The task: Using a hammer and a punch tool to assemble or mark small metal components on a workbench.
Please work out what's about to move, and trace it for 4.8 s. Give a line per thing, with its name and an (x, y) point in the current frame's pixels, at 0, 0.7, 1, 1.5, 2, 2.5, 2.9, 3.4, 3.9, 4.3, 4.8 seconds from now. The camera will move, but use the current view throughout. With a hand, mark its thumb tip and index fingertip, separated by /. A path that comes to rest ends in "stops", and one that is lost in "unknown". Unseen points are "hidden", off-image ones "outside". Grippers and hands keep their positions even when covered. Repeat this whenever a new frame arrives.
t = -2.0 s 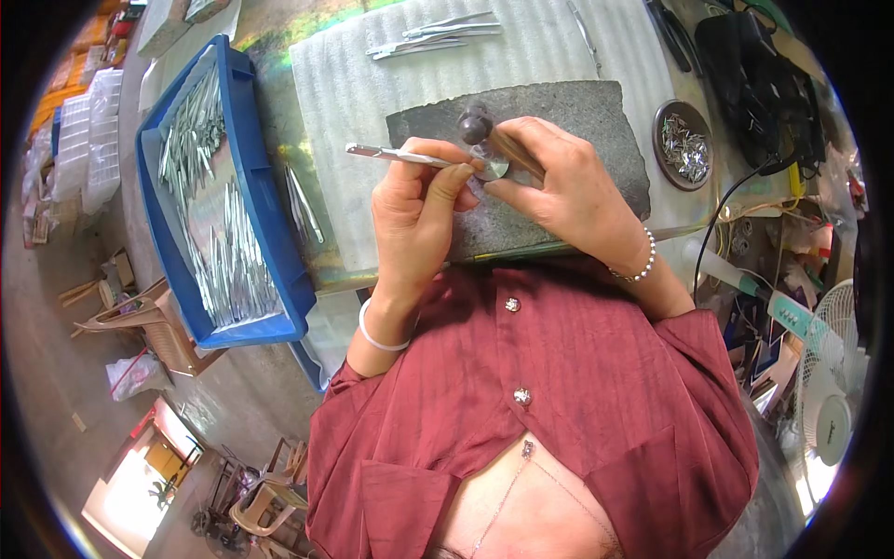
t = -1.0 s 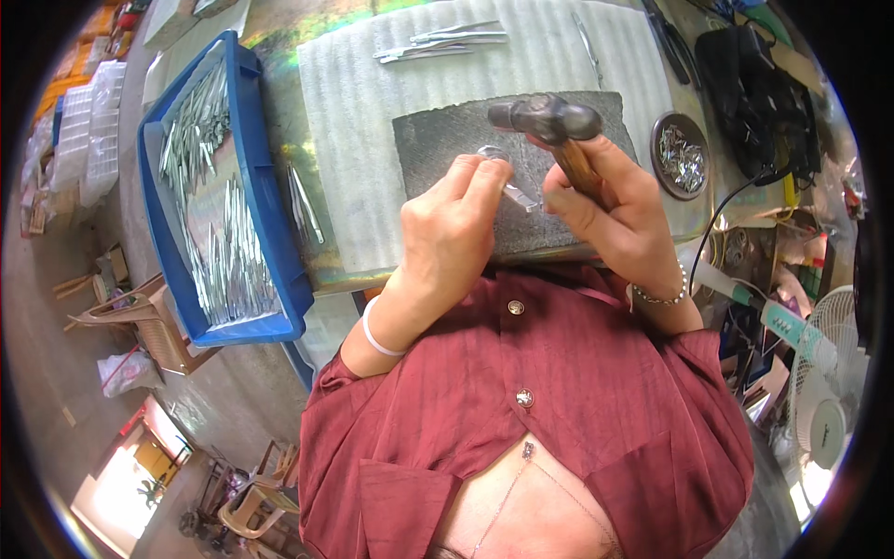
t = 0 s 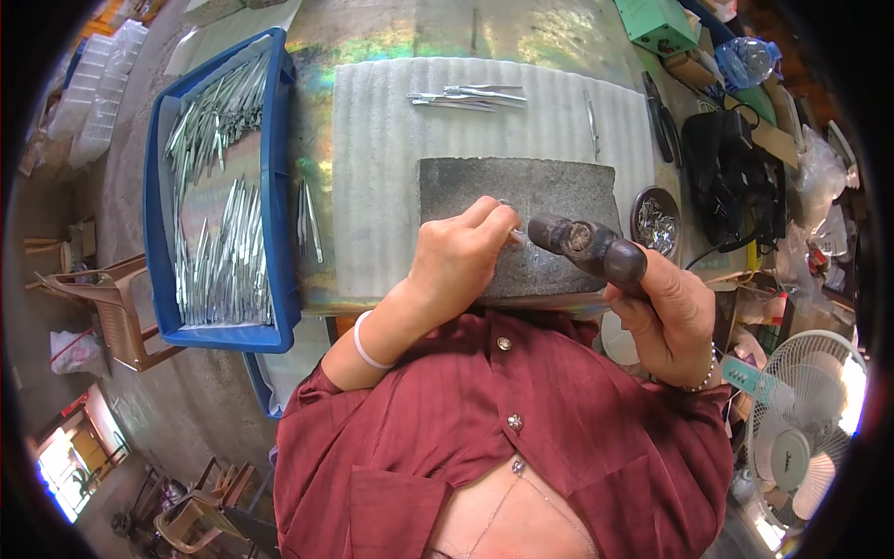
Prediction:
ball-peen hammer with wooden handle: (609, 268) (620, 287) (609, 289) (617, 241) (573, 214) stops
slim silver metal handle: (514, 233) (514, 234) (513, 234) (442, 210) (461, 220) (485, 241) (446, 258) (413, 236) (470, 238) (498, 261) (508, 265)
slim silver metal handle: (592, 126) (592, 126) (592, 126) (592, 126) (592, 126) (592, 126) (575, 150) (544, 193) (501, 250) (511, 256) (522, 260)
left hand: (503, 234)/(510, 226) (507, 234)/(510, 229) (504, 232)/(505, 229) (497, 235)/(498, 232) (472, 223)/(490, 222) (450, 221)/(472, 209) (417, 240)/(417, 196) (408, 212)/(415, 196) (462, 252)/(468, 243) (485, 273)/(482, 261) (498, 281)/(495, 269)
right hand: (615, 303)/(614, 246) (620, 313)/(622, 257) (642, 335)/(645, 277) (620, 270)/(624, 215) (525, 279)/(529, 235) (556, 238)/(550, 215) (578, 113)/(586, 82) (621, 129)/(621, 134) (520, 265)/(510, 254) (506, 267)/(508, 251) (507, 273)/(515, 257)

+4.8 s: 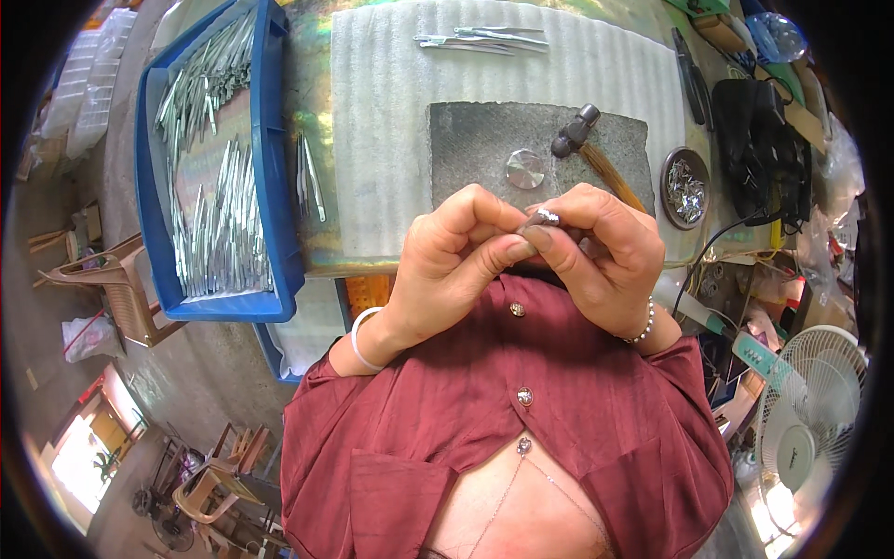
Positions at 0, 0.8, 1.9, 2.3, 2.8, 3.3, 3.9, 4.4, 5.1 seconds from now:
slim silver metal handle: (532, 224) (519, 252) (549, 247) (511, 200) (455, 190) (499, 249) (498, 277) (496, 268) (509, 219)
slim silver metal handle: (548, 218) (533, 249) (560, 241) (652, 122) (631, 76) stops
left hand: (520, 241)/(517, 227) (538, 239)/(529, 229) (575, 216)/(554, 224) (525, 210)/(517, 193) (425, 182)/(426, 175) (493, 270)/(492, 257) (500, 290)/(503, 280) (501, 281)/(503, 268) (511, 235)/(512, 225)
right hand: (532, 233)/(542, 215) (537, 176)/(545, 195) (570, 163)/(567, 177) (681, 68)/(665, 81) (601, 135)/(594, 99) (505, 235)/(501, 228) (497, 235)/(501, 240) (496, 226)/(494, 234) (506, 174)/(502, 183)

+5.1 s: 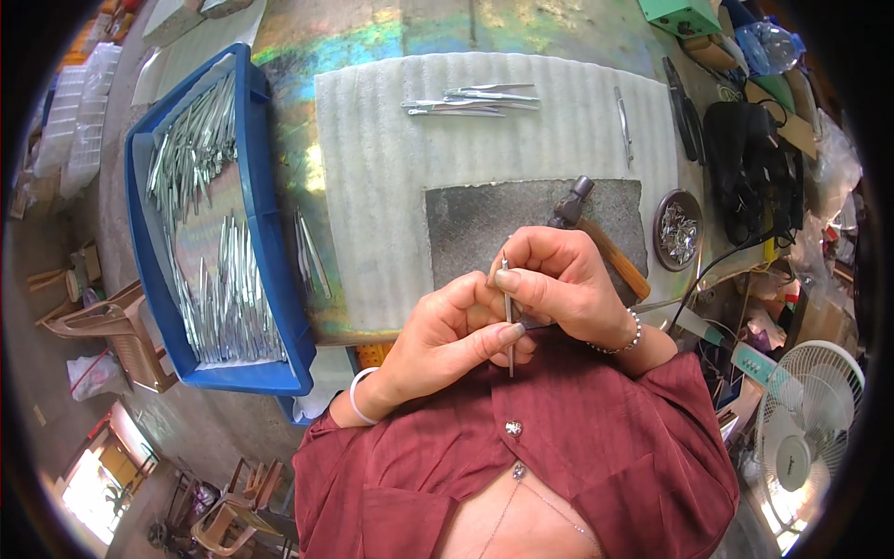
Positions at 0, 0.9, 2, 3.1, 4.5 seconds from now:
slim silver metal handle: (508, 313) (523, 321) (520, 315) (492, 306) (333, 283)
left hand: (511, 327)/(511, 313) (534, 342)/(509, 327) (524, 333)/(514, 325) (499, 324)/(494, 318) (323, 269)/(329, 261)
right hand: (504, 273)/(501, 280) (540, 270)/(517, 282) (522, 280)/(511, 281) (484, 266)/(486, 269) unknown

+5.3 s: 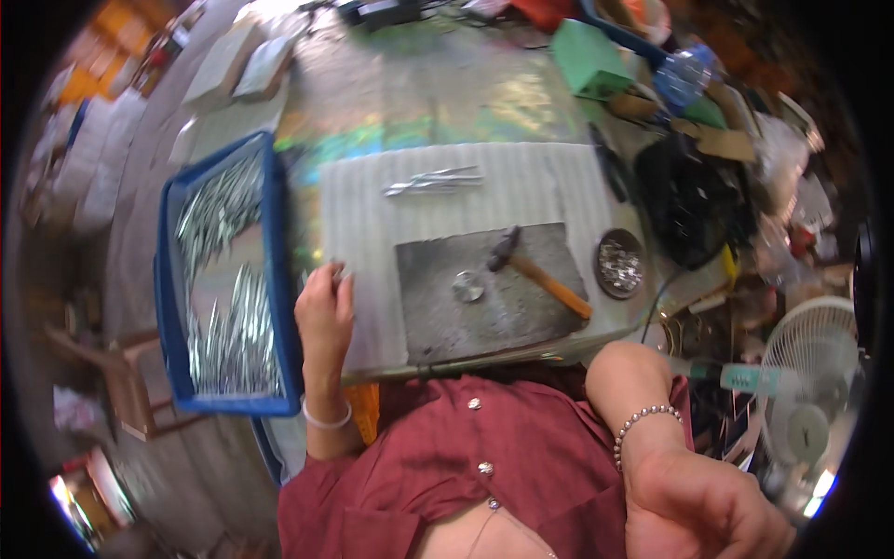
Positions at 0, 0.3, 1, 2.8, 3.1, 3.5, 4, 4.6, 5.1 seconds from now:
slim silver metal handle: (337, 279) (350, 268) hidden (357, 275) stops
slim silver metal handle: hidden hidden (414, 192) (496, 360) (496, 355) (485, 366) (487, 363) (473, 365) (504, 326)
left hand: (348, 278)/(342, 267) (359, 263)/(348, 252) (398, 201)/(395, 187) (326, 314)/(323, 308) (332, 330)/(321, 318) unknown

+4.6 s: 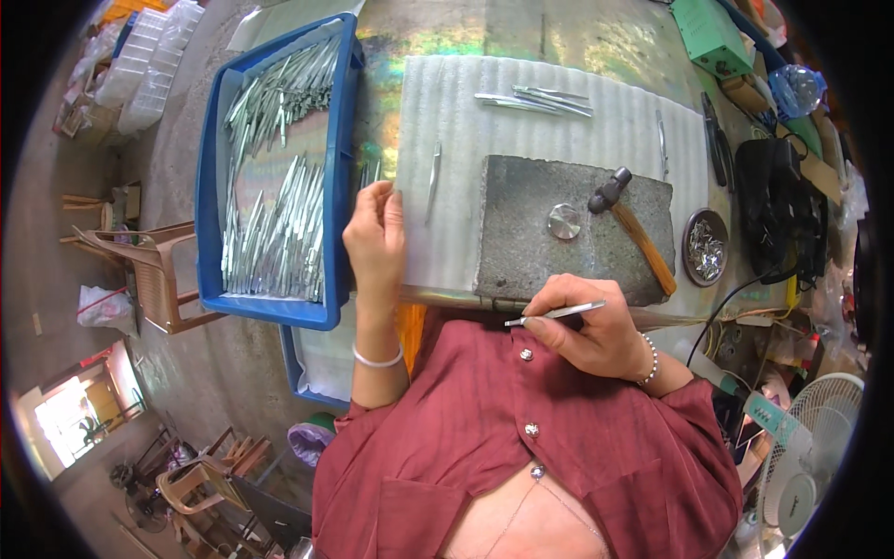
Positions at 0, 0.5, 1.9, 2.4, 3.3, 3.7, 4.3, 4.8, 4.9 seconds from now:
ball-peen hammer with wooden handle: (634, 231) (634, 231) (715, 239) (718, 234) (707, 219) (642, 235) (605, 264) (597, 213) (557, 207)
slim silver metal handle: (556, 313) (602, 277) (491, 245) (485, 242) (527, 228) (546, 232) (530, 237) (481, 222) (478, 222)
tiny metal tip piece: hidden hidden hidden hidden (666, 245) (588, 265) (575, 259) (531, 243) (531, 248)
left hand: (396, 193)/(390, 187) (465, 257)/(467, 239) (497, 246)/(500, 234) (508, 251)/(510, 244) (547, 250)/(561, 240) (547, 238)/(567, 238) (545, 242)/(559, 241) (495, 229)/(507, 225) (497, 231)/(508, 226)
right hand: (532, 324)/(537, 314) (574, 286)/(576, 270) (704, 254)/(714, 245) (711, 248)/(716, 248) (676, 242)/(678, 237) (600, 264)/(603, 260) (581, 268)/(597, 257) (575, 248)/(585, 197) (567, 243)/(564, 197)

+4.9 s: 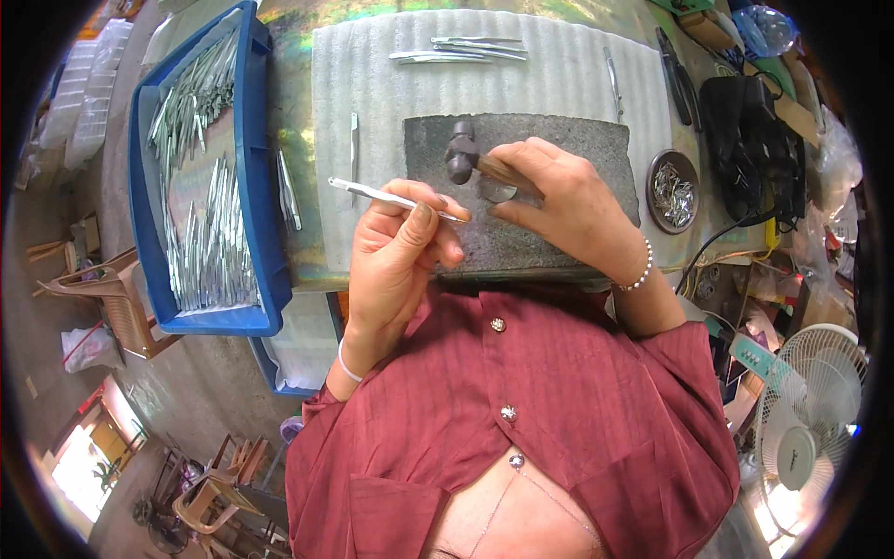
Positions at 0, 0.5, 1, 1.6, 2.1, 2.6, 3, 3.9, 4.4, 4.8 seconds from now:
ball-peen hammer with wooden handle: (492, 168) (573, 171) (501, 169) (555, 184) (554, 184) (552, 184) (555, 184) (614, 235) (716, 360) (786, 467)
slim silver metal handle: (397, 200) (424, 178) (420, 181) (437, 186) (430, 179) (435, 184) (484, 213) (516, 210) stops
left hand: (420, 207)/(433, 199) (479, 192)/(479, 183) (473, 193)/(473, 187) (483, 195)/(486, 189) (478, 190)/(480, 188) (482, 194)/(484, 192) (480, 204)/(501, 191) (489, 209)/(499, 199) (494, 207)/(504, 200) (502, 205)/(508, 199)
right hand: (510, 205)/(500, 154) (549, 208)/(546, 167) (503, 210)/(504, 162) (562, 221)/(552, 176) (563, 219)/(550, 175) (562, 221)/(550, 175) (556, 224)/(548, 174) (621, 275)/(619, 213) (655, 361)/(671, 315) (679, 367)/(676, 326)

